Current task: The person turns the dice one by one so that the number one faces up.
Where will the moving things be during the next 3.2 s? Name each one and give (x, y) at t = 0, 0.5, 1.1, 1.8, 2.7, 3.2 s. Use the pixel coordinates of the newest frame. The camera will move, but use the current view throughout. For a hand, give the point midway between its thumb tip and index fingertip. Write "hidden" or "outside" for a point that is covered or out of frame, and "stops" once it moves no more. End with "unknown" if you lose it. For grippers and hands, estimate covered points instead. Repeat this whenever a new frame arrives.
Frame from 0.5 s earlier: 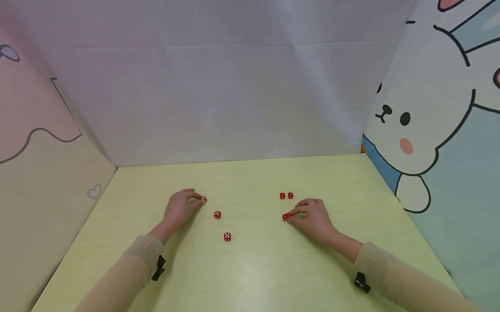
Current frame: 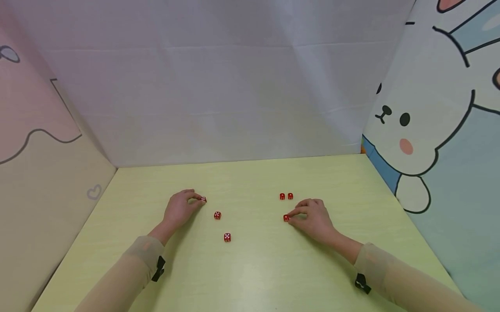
small red die: (286, 218) (287, 218) (287, 218) (287, 218) (297, 202) (301, 192)
right hand: (288, 220) (289, 217) (287, 219) (287, 221) (298, 204) (303, 194)

